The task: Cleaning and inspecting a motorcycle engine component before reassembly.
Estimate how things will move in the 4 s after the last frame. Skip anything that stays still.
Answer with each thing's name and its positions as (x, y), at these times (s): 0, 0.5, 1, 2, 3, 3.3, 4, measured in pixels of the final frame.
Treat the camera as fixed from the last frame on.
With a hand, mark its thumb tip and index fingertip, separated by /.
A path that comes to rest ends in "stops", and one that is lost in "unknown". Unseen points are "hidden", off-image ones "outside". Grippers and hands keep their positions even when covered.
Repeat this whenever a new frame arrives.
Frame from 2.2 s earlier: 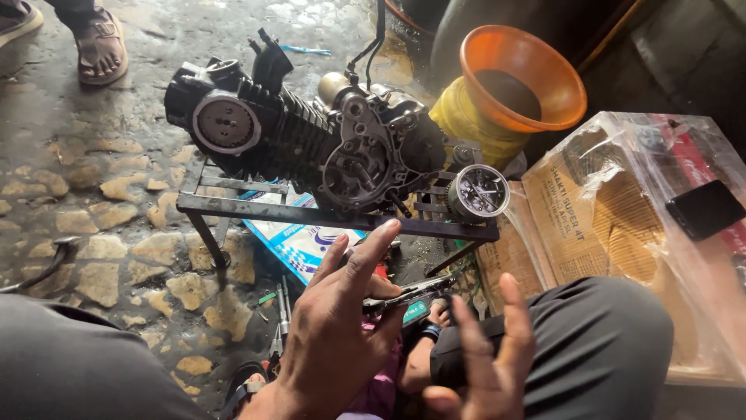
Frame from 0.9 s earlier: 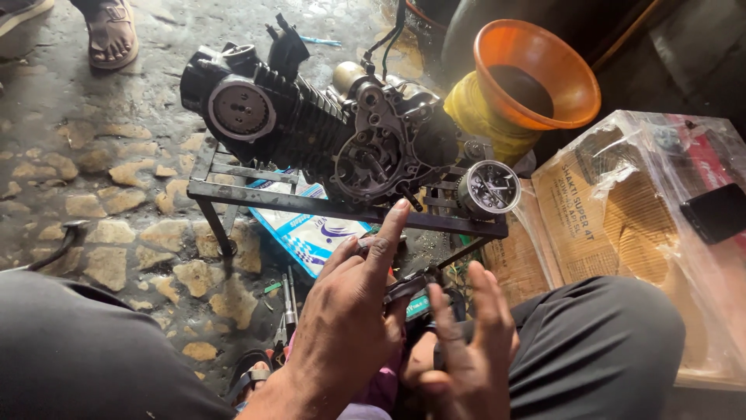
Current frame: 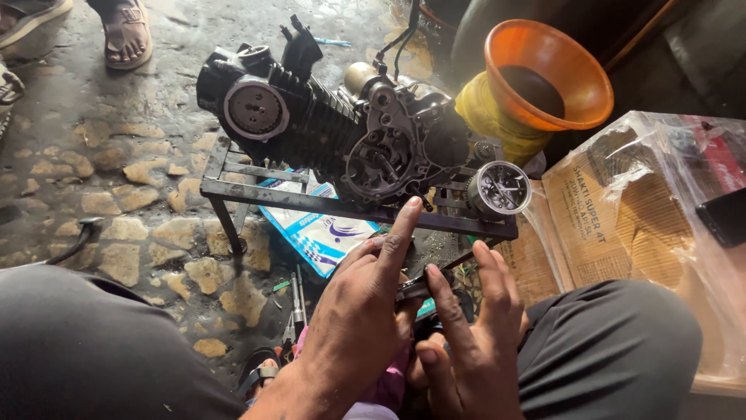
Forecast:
round metal engine cover plate: (413, 287) (411, 281) (398, 290) (411, 291) (418, 296) (417, 305) (421, 308)
left hand: (415, 299)/(408, 195) (421, 289)/(400, 185) (413, 297)/(399, 182) (398, 297)/(430, 204) (426, 304)/(428, 195) (428, 319)/(418, 187) (432, 319)/(422, 192)
right hand: (426, 343)/(432, 271) (435, 332)/(447, 260) (416, 360)/(419, 281) (421, 336)/(427, 270) (459, 334)/(485, 255) (439, 340)/(470, 227) (440, 342)/(463, 216)

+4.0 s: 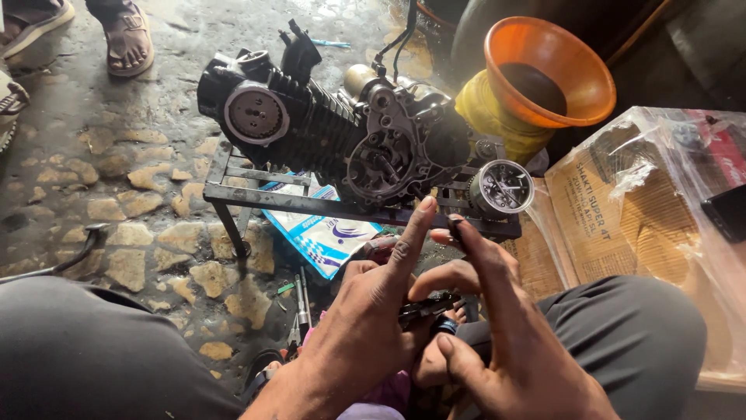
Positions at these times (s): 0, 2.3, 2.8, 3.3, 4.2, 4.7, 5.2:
round metal engine cover plate: (424, 308) (327, 213) (332, 214) (328, 214) (384, 244) (507, 296) (500, 288)
pink cloth rag: (392, 392) hidden hidden (357, 347) (359, 355) stops
left hand: (435, 319)/(423, 192) (309, 205)/(268, 180) (312, 211)/(273, 185) (311, 211)/(266, 182) (366, 242)/(328, 220) (430, 275)/(420, 263) (476, 302)/(474, 289)

